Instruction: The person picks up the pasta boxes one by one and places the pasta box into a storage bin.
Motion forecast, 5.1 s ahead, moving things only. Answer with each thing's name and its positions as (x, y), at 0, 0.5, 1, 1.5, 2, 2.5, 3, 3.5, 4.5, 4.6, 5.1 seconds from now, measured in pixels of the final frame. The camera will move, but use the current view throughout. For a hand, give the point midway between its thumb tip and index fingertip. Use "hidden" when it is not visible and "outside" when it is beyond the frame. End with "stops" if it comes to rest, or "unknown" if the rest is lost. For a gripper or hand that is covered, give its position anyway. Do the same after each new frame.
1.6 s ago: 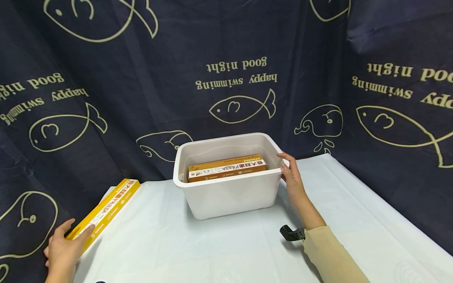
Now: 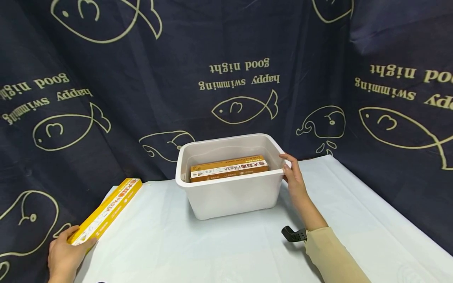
yellow pasta box: (108, 210) (105, 210) (105, 208) (107, 208) (104, 205) (108, 195) (114, 185) (120, 178) (145, 170) (147, 171) (164, 175)
left hand: (80, 239) (80, 228) (75, 224) (74, 221) (72, 220) (74, 213) (81, 206) (87, 199) (106, 188) (109, 189) (122, 190)

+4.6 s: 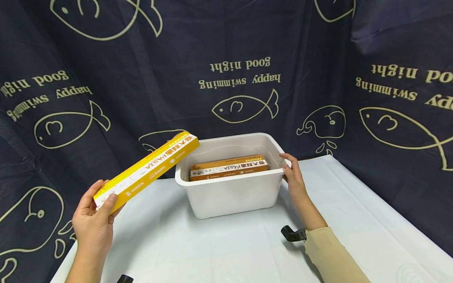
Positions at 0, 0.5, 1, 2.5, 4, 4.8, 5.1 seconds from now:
yellow pasta box: (147, 170) (164, 174) (169, 175) (191, 169) (211, 166) (217, 167) (219, 168)
left hand: (108, 187) (122, 189) (123, 187) (145, 164) (177, 155) (188, 156) (191, 159)

